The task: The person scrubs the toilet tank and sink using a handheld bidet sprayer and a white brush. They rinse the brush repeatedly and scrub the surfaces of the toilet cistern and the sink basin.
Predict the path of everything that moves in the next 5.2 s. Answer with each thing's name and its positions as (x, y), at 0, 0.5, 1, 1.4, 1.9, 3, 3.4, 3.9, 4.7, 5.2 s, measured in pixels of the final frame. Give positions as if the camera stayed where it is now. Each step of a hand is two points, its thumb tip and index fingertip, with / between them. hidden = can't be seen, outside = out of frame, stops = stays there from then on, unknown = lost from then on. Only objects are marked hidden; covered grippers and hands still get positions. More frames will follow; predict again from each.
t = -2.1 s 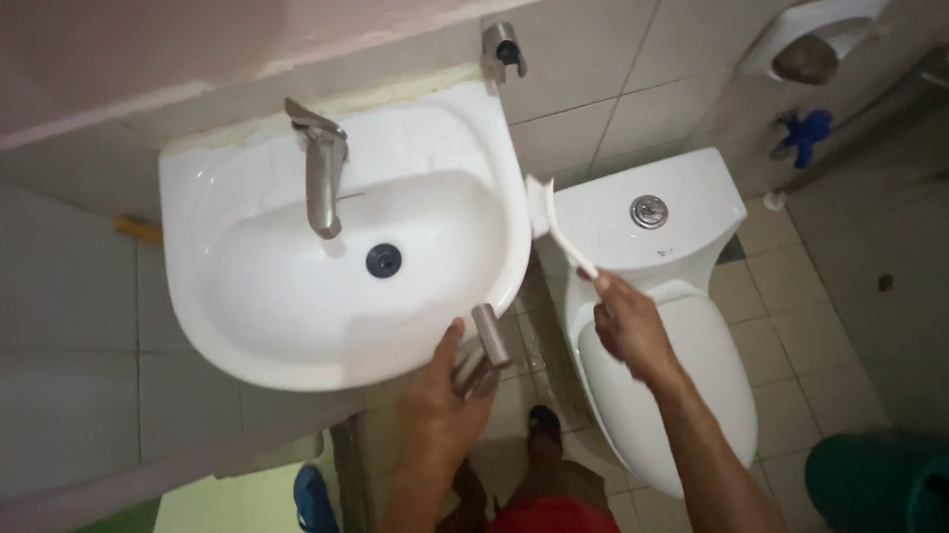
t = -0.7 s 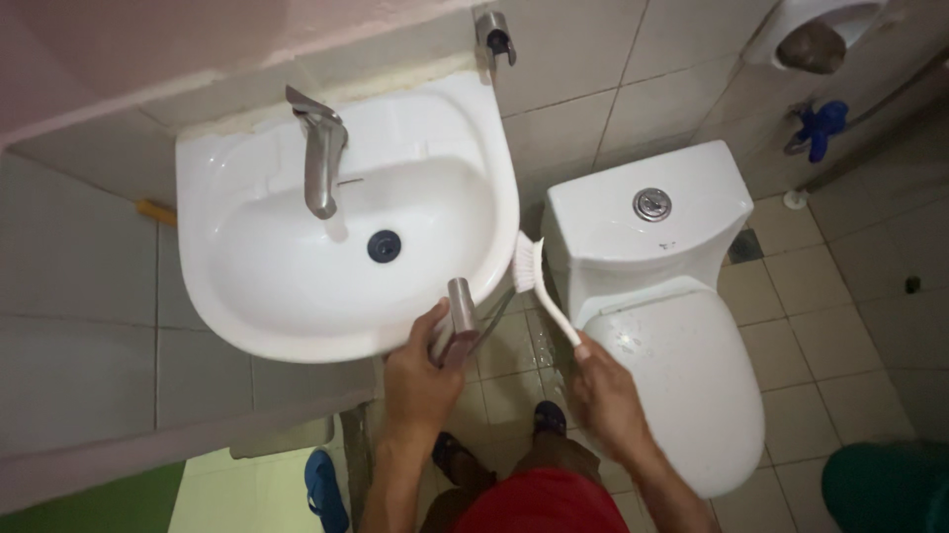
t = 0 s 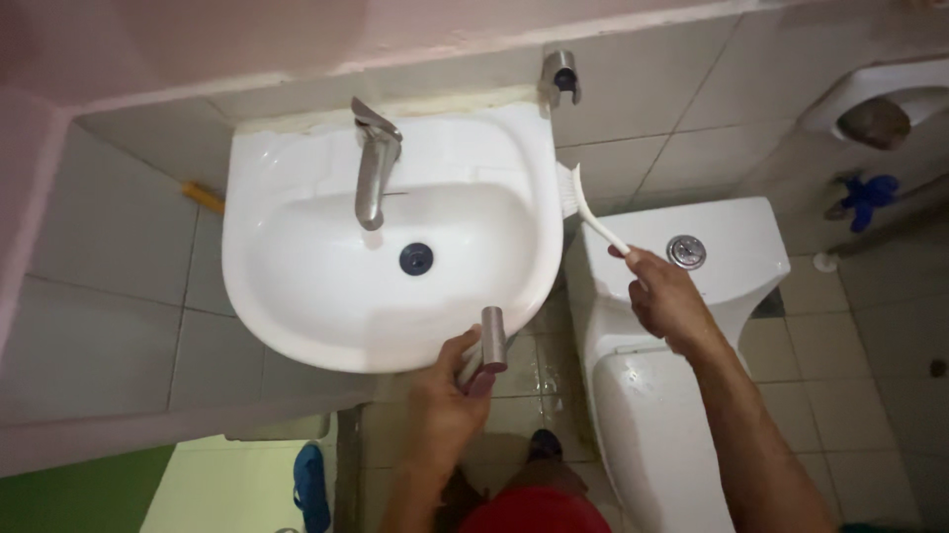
white scrub brush: (587, 215) (590, 202) (596, 271) (575, 346) (591, 284) (577, 166) (584, 245) (577, 320) (582, 143) (587, 208)
left hand: (492, 371)/(476, 324) (497, 357)/(480, 322) (502, 364)/(485, 324) (499, 366)/(483, 321) (501, 366)/(482, 328) (473, 374)/(469, 336) (480, 361)/(471, 329) (490, 365)/(473, 331) (489, 376)/(473, 329) (492, 366)/(475, 325)
right hand: (635, 256)/(612, 258) (632, 243)/(610, 245) (636, 328)/(613, 321) (609, 403)/(590, 393) (630, 341)/(610, 334) (630, 206)/(620, 209) (643, 289)/(638, 274) (641, 369)/(633, 340) (637, 178)/(638, 162) (643, 260)/(642, 233)

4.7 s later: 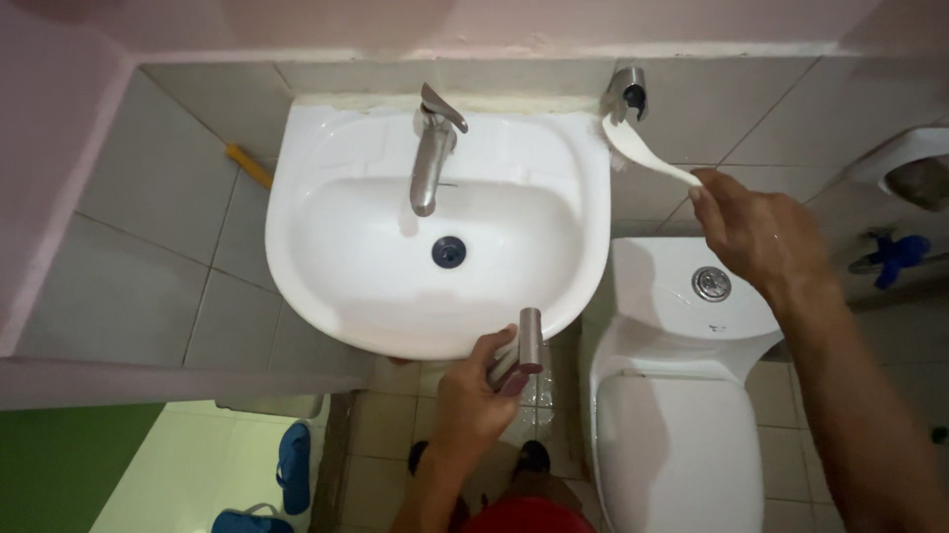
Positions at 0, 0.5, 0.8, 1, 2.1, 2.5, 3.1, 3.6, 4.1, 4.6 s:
white scrub brush: (645, 155) (643, 220) (624, 320) (625, 335) (635, 182) (627, 250) (605, 345) (635, 229) (641, 262) (638, 330)
right hand: (699, 197)/(698, 181) (696, 279)/(696, 252) (681, 389)/(675, 352) (677, 399)/(675, 364) (671, 226)/(651, 225) (661, 299)/(638, 293) (633, 402)/(612, 385) (669, 279)/(650, 271) (666, 319)/(649, 309) (674, 398)/(665, 371)

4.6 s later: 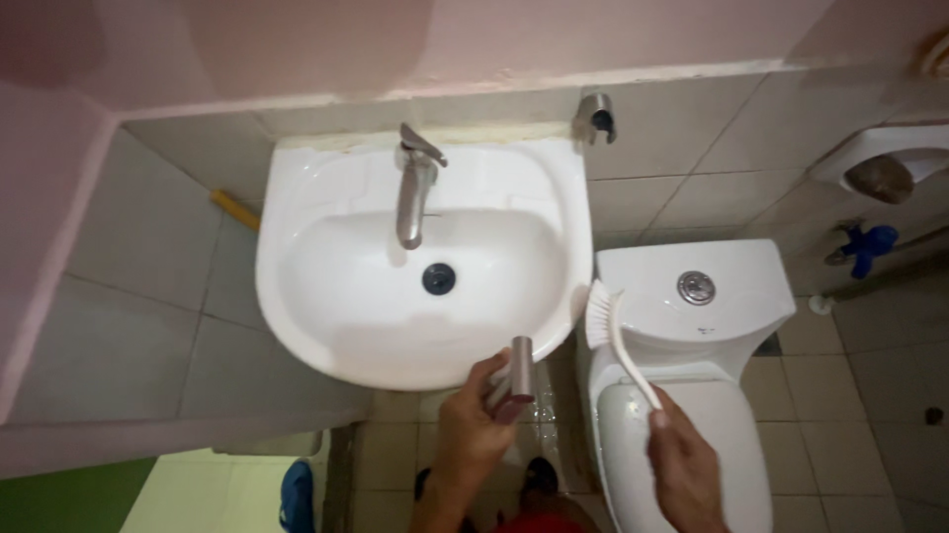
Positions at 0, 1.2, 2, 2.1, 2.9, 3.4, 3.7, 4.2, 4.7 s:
white scrub brush: (618, 348) (603, 184) (591, 297) (601, 266) (608, 168) (602, 264) (582, 305) (542, 373) (542, 395)
metal handheld bidet sprayer: (519, 373) (510, 360) (503, 357) (503, 360) (440, 363) (419, 363) (436, 374) (442, 392) (432, 400)
left hand: (526, 399)/(511, 352) (507, 389)/(495, 349) (500, 389)/(488, 350) (505, 383)/(490, 353) (445, 389)/(425, 358) (423, 395)/(410, 359) (433, 400)/(418, 350) (397, 431)/(411, 356) (417, 435)/(406, 364)
right hand: (657, 416)/(647, 388) (657, 225)/(655, 201) (668, 355)/(651, 309) (670, 315)/(659, 274) (665, 207)/(666, 185) (672, 319)/(667, 277) (646, 371)/(648, 333) (584, 469)/(598, 415) (586, 485)/(593, 430)

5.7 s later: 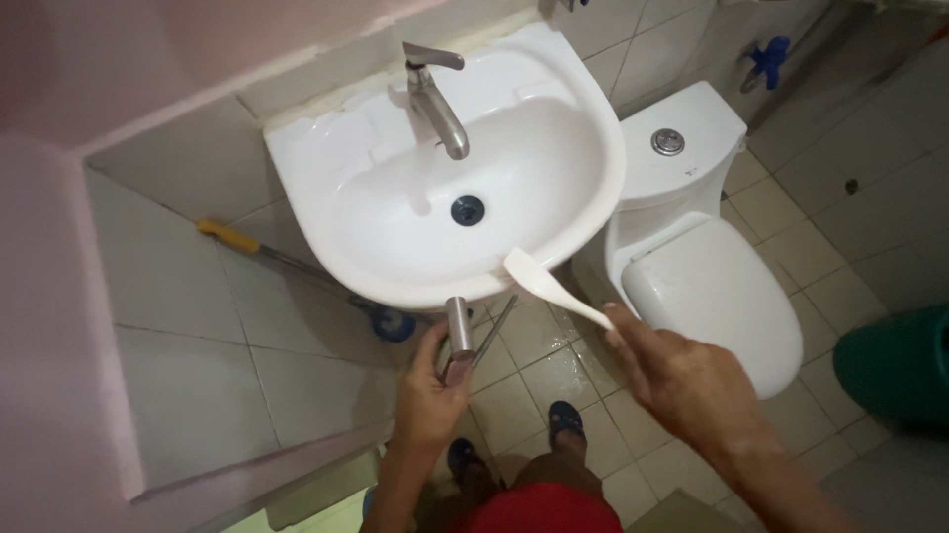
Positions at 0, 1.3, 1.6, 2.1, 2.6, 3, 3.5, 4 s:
white scrub brush: (552, 290) (636, 225) (578, 263) (433, 263) (412, 202) (404, 222) (371, 183) (334, 92)
metal handheld bidet sprayer: (458, 335) (504, 332) (487, 329) (464, 337) (451, 321) (467, 287) (490, 248) (491, 241)
left hand: (469, 363)/(454, 324) (513, 360)/(509, 363) (496, 363)/(492, 369) (471, 372)/(475, 371) (455, 350)/(458, 351) (469, 318)/(457, 289) (493, 275)/(465, 240) (496, 266)/(470, 234)
right hand: (613, 346)/(603, 311) (716, 267)/(698, 231) (649, 296)/(633, 259) (514, 272)/(494, 245) (488, 213)/(475, 190) (480, 217)/(456, 195) (434, 168)/(425, 151) (378, 91)/(387, 83)

